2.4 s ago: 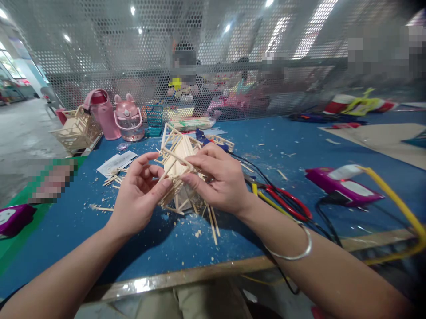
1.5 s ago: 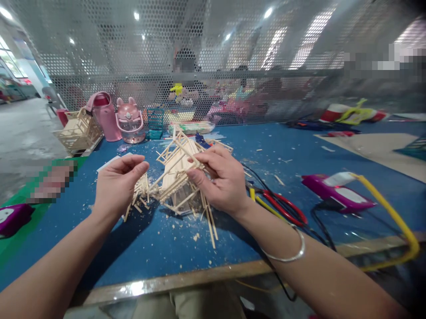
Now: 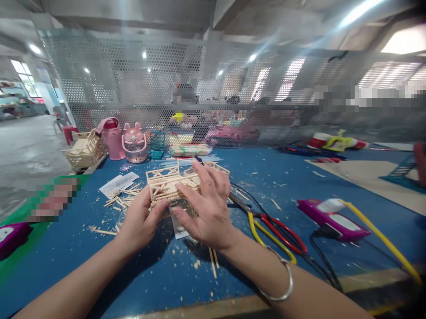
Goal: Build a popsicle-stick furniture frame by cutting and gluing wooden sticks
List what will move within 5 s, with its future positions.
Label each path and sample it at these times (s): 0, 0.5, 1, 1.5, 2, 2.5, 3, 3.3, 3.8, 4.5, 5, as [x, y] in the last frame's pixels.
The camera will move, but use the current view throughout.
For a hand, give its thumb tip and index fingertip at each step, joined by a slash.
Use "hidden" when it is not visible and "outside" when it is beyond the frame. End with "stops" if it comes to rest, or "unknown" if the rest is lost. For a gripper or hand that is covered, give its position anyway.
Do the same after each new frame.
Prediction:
wooden stick furniture frame: [173, 184] [170, 178] [169, 177] [168, 177] [167, 181] [167, 180] [167, 178] [168, 173] [168, 174] [165, 175] [164, 175]
left hand: [169, 199]/[173, 185] [161, 192]/[164, 180] [159, 188]/[161, 177] [159, 188]/[161, 177] [163, 193]/[161, 183] [162, 193]/[160, 181] [158, 190]/[158, 182] [154, 189]/[156, 184] [157, 189]/[159, 185] [155, 189]/[154, 187] [145, 186]/[140, 173]
right hand: [172, 209]/[175, 187] [197, 188]/[202, 169] [190, 184]/[188, 178] [189, 186]/[185, 180] [189, 192]/[183, 183] [188, 194]/[185, 186] [186, 193]/[184, 184] [185, 186]/[183, 178] [187, 189]/[182, 184] [184, 234]/[181, 233] [181, 209]/[182, 217]

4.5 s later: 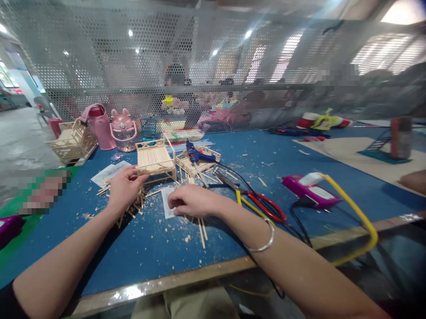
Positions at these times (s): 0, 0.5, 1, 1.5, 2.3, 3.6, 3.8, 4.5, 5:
thin wooden stick: hidden [159, 191] [162, 188] [162, 186] [160, 190] [156, 164] [157, 163] [168, 168] [176, 172]
left hand: [146, 175]/[146, 173] [135, 172]/[130, 160] [163, 189]/[165, 191] [163, 185]/[164, 192] [145, 176]/[140, 167] [149, 175]/[147, 160] [154, 168]/[153, 148] [175, 204]/[183, 205] [177, 199]/[179, 204]
right hand: [176, 214]/[174, 213] [172, 192]/[173, 198] [163, 184]/[166, 192] [164, 187]/[164, 189] [176, 190]/[174, 194] [171, 165]/[169, 167] [170, 165]/[168, 167] [176, 187]/[170, 191] [179, 172]/[183, 181]

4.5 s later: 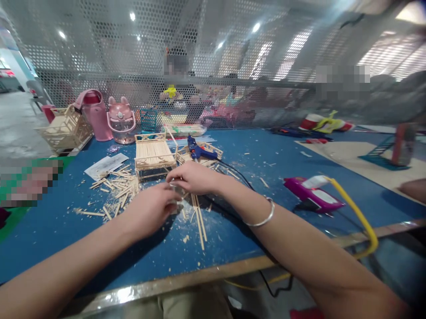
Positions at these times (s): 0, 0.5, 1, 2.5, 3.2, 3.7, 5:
scissors with red and yellow handles: [259, 200] [259, 200] [259, 200] [259, 200] [251, 202] [249, 201] [184, 173]
thin wooden stick: [168, 163] [177, 168] [167, 177] [169, 183] [161, 182] [161, 181] [167, 188]
left hand: [174, 202]/[183, 203] [176, 196]/[178, 202] [167, 178]/[164, 193] [169, 189]/[174, 191] [166, 182]/[162, 192] [164, 182]/[162, 190] [169, 192]/[168, 197]
right hand: [175, 184]/[169, 188] [180, 168]/[184, 177] [170, 178]/[169, 179] [171, 183]/[172, 189] [250, 206]/[251, 200] [260, 211]/[245, 194] [165, 190]/[170, 173]

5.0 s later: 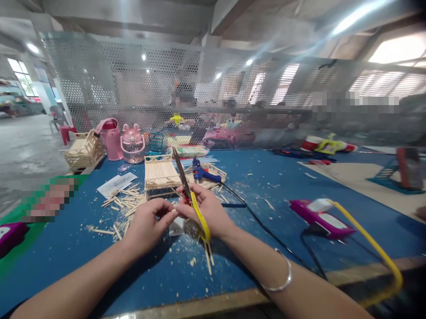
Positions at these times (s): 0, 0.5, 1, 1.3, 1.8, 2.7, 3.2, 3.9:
scissors with red and yellow handles: [191, 197] [195, 197] [185, 215] [185, 215] [185, 218] [183, 217] [187, 218] [230, 217]
thin wooden stick: [174, 208] [176, 207] [159, 184] [158, 184] [160, 187] [158, 187] [156, 189] [163, 199]
left hand: [176, 212]/[174, 218] [178, 208]/[178, 221] [169, 200]/[171, 202] [170, 200]/[173, 205] [167, 202]/[173, 207] [167, 206]/[171, 216] [167, 205]/[166, 220] [162, 195]/[165, 206]
right hand: [173, 210]/[177, 194] [177, 208]/[179, 191] [168, 235]/[169, 201] [168, 238]/[168, 202] [170, 229]/[167, 208] [164, 237]/[168, 203] [172, 227]/[172, 214] [216, 222]/[220, 208]

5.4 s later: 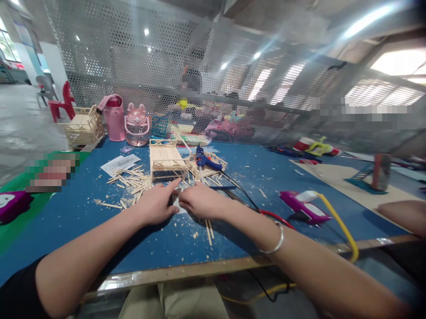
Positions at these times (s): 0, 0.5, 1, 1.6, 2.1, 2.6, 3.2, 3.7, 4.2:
left hand: [178, 209]/[181, 179] [176, 209]/[178, 181] [176, 209]/[178, 180] [176, 208]/[178, 180] [176, 209]/[178, 179] [176, 207]/[177, 179] [175, 206]/[181, 187] [178, 208]/[180, 180] [176, 209]/[180, 179]

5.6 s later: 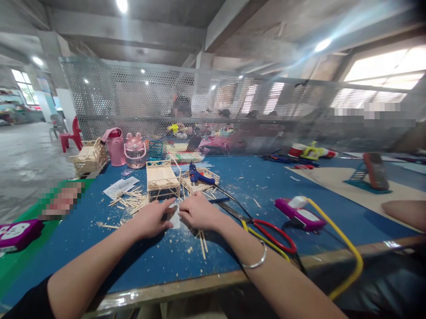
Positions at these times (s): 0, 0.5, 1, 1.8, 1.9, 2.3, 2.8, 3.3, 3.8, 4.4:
left hand: [171, 225]/[174, 198] [170, 226]/[174, 197] [173, 224]/[174, 202] [169, 214]/[174, 210] [169, 215]/[174, 209] [175, 224]/[177, 214] [171, 225]/[175, 201] [172, 227]/[174, 201] stops
right hand: [180, 214]/[184, 219] [177, 217]/[176, 219] [174, 210]/[177, 214] [181, 208]/[190, 215] [181, 210]/[189, 218] [179, 215]/[184, 220] [175, 217]/[178, 220] [175, 218]/[177, 222] [176, 216]/[174, 217] [177, 214]/[178, 218]

